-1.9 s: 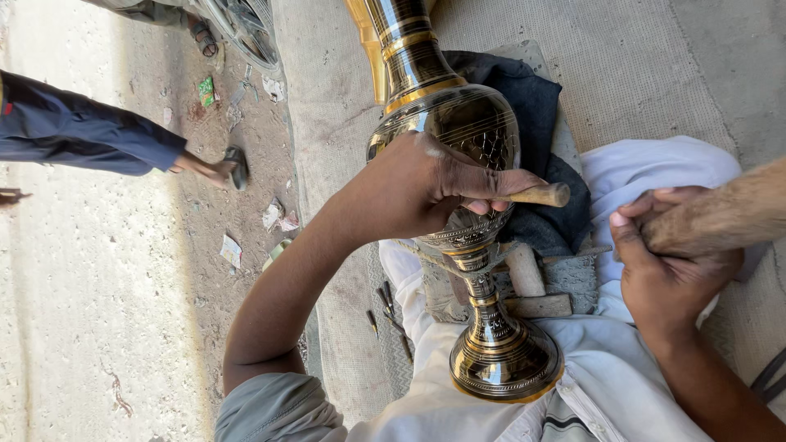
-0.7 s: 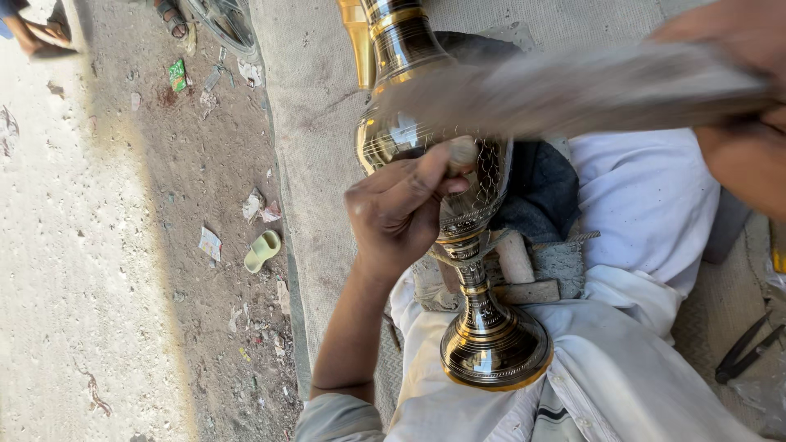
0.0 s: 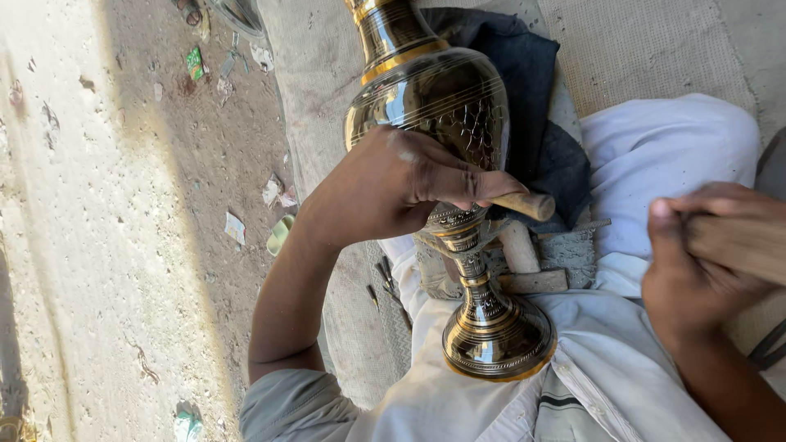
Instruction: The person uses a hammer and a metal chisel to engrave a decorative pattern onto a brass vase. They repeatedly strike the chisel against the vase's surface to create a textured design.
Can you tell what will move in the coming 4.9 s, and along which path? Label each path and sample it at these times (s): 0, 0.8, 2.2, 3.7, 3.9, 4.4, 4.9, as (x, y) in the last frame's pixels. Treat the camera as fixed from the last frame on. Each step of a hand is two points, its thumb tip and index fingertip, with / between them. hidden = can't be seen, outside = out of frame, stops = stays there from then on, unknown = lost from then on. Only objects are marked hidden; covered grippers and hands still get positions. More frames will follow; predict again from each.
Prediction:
small metal chisel: (516, 203) (512, 155) (519, 179) (411, 165) (432, 152) (513, 101) (512, 116)
flat wooden mallet stick: (741, 246) (742, 152) (739, 203) (522, 83) (537, 84) (586, 114) (732, 112)
left hand: (429, 201)/(497, 189) (451, 177)/(508, 136) (444, 188)/(515, 160) (438, 156)/(406, 133) (444, 154)/(425, 126) (475, 139)/(511, 93) (460, 146)/(509, 100)
right hand: (655, 198)/(683, 192) (651, 183)/(683, 171) (658, 194)/(689, 180) (655, 89)/(658, 59) (665, 98)/(667, 63) (649, 160)/(644, 122) (648, 136)/(685, 99)

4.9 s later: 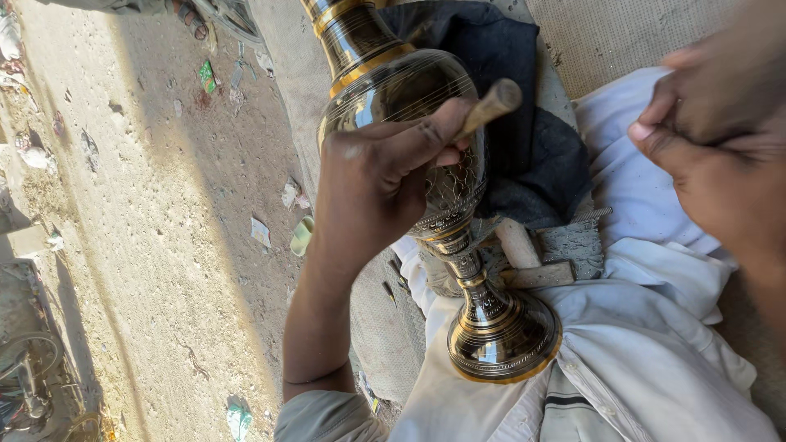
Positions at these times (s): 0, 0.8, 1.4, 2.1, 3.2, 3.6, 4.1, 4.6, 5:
small metal chisel: (481, 113) (379, 151) (397, 150) (468, 106) (515, 102) (528, 125) (513, 119) (403, 96) (375, 139)
flat wooden mallet stick: (734, 80) (480, 37) (504, 62) (580, 72) (743, 59) (729, 114) (617, 124) outside (425, 42)
left hand: (434, 148)/(472, 98) (404, 153)/(364, 130) (415, 148)/(389, 126) (443, 138)/(456, 92) (479, 127)/(504, 103) (481, 138)/(514, 123) (460, 118)/(498, 122) (401, 128)/(399, 82) (397, 153)/(376, 120)
right hand: (643, 114)/(681, 70) (670, 42)/(685, 28) (668, 27)/(672, 21) (639, 133)/(646, 104) (648, 133)/(683, 100) (613, 167)/(645, 133) (627, 153)/(651, 131) (634, 35)/outside (595, 52)/outside

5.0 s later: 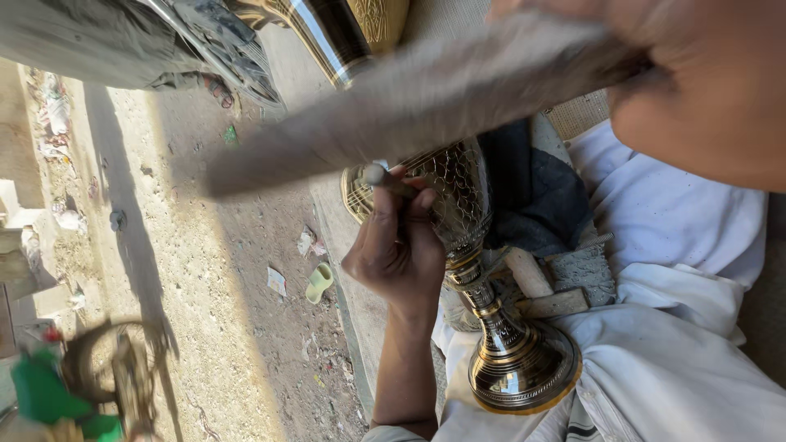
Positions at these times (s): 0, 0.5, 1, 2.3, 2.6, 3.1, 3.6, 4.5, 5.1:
small metal chisel: (391, 183) (385, 182) (325, 149) (489, 144) (499, 158) (502, 142) (507, 150) (397, 143) (441, 116)
flat wooden mallet stick: (430, 101) (390, 42) (611, 46) (582, 134) (701, 159) (600, 141) (619, 141) outside (555, 50)
left hand: (411, 195)/(391, 167) (400, 186)/(371, 165) (374, 171)/(338, 133) (458, 185)/(470, 158) (461, 186)/(503, 147) (460, 172)/(498, 128) (468, 178)/(502, 151) (401, 176)/(389, 134) (436, 154)/(437, 108)
right hand: (578, 101)/(549, 54) (580, 101)/(550, 49) (644, 117)/(643, 54) (609, 174)/(631, 138) (624, 179)/(654, 159) (599, 190)/(612, 167) (614, 168)/(635, 152) (579, 30)/outside (618, 105)/(605, 39)

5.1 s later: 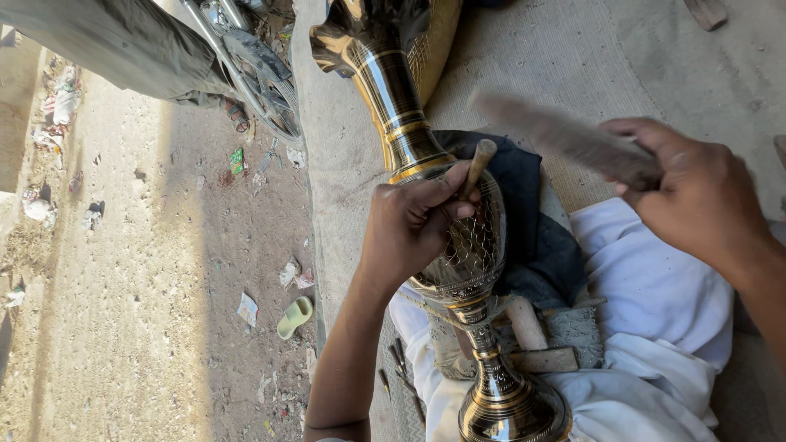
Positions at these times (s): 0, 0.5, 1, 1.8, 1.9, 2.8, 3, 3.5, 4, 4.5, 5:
small metal chisel: (475, 171) (519, 201) (505, 178) (421, 195) (415, 201) (361, 185) (356, 186) (390, 169) (403, 164) (434, 155) (497, 174)
flat wooden mallet stick: (569, 138) (716, 204) (686, 142) (486, 89) (492, 72) (551, 192) (560, 197) (644, 165) (495, 60) outside (632, 150)
black and gold engraved brass vase: (446, 230) (446, 230) (446, 230) (446, 230) (446, 230) (460, 222) (462, 221) (449, 229) stops
left hand: (465, 202)/(474, 164) (483, 219)/(514, 190) (480, 213)/(491, 193) (432, 209)/(407, 176) (427, 212)/(399, 184) (370, 178)/(364, 160) (370, 187)/(360, 171) (427, 192)/(382, 150) (433, 185)/(391, 151) (443, 185)/(426, 143) (473, 202)/(494, 176)
right hand: (616, 189)/(610, 137) (620, 221)/(635, 223) (598, 223)/(617, 187) (562, 96)/(530, 54) (577, 111)/(531, 66) (529, 244)/(536, 236) (538, 245)/(539, 235) (603, 213)/(615, 191) (576, 94)/(557, 57) (588, 87)/(577, 62) (646, 180)/(663, 167)

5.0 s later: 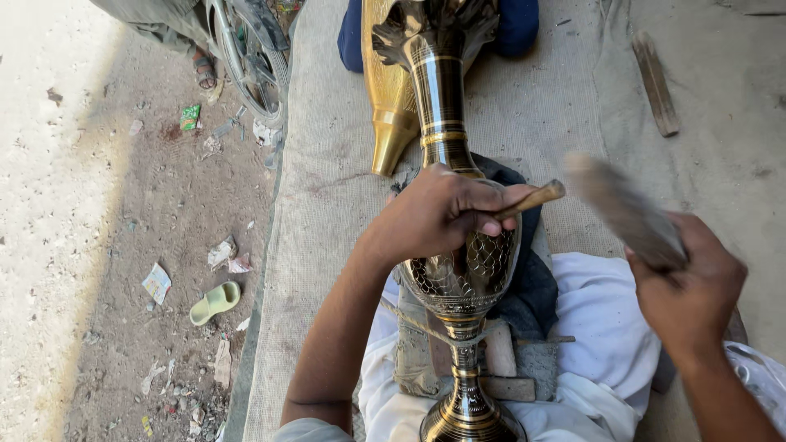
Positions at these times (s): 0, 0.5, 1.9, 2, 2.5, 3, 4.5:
small metal chisel: (529, 201) (447, 163) (438, 163) (451, 158) (433, 177) (408, 200) (507, 206)
flat wooden mallet stick: (626, 212) (579, 202) (559, 84) (564, 111) (528, 99) (434, 73) (707, 147)
left hand: (496, 222)/(529, 203) (461, 198)/(444, 158) (452, 196)/(439, 157) (456, 199)/(449, 152) (442, 204)/(435, 169) (434, 215)/(400, 184) (468, 227)/(507, 193)
right hand: (631, 241)/(650, 233) (623, 227)/(608, 185) (649, 123)/(623, 92) (654, 127)/(613, 91) (606, 117)/(567, 83) (591, 109)/(545, 71) (633, 208)/(646, 198)

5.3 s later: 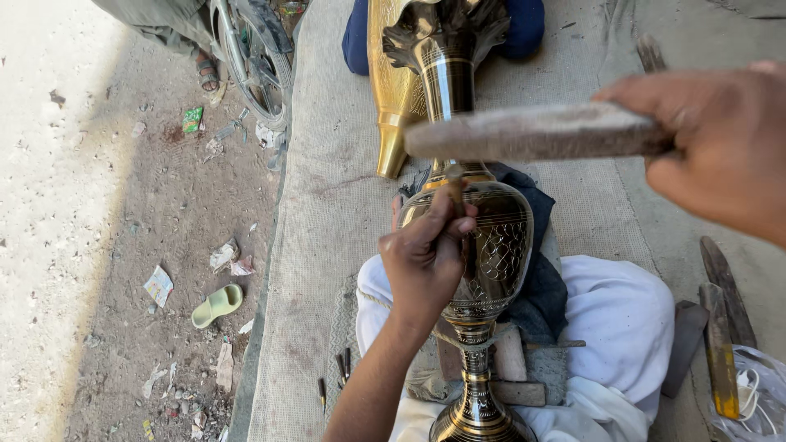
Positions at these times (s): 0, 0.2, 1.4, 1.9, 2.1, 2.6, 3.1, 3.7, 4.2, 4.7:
small metal chisel: (457, 193) (445, 204) (525, 210) (542, 254) (499, 215) (493, 164) (510, 180) (461, 169) (504, 177) (539, 235)
flat wooden mallet stick: (540, 133) (520, 136) (730, 181) (716, 321) (600, 259) (549, 247) (598, 163) (555, 141) (636, 124) (591, 262)
left hand: (461, 219)/(460, 186) (453, 224)/(446, 193) (481, 232)/(520, 209) (485, 250)/(536, 242) (468, 230)/(499, 214) (485, 206)/(495, 165) (492, 212)/(517, 176) (468, 203)/(461, 159) (493, 213)/(509, 170) (501, 244)/(544, 230)
right hand: (647, 150)/(596, 122) (641, 125)/(578, 96) (644, 239)/(662, 206) (622, 285)/(647, 275) (591, 300)/(615, 278) (550, 298)/(573, 259) (607, 224)/(620, 192) (650, 174)/(613, 133) (592, 214)/(605, 174) (600, 281)/(620, 269)

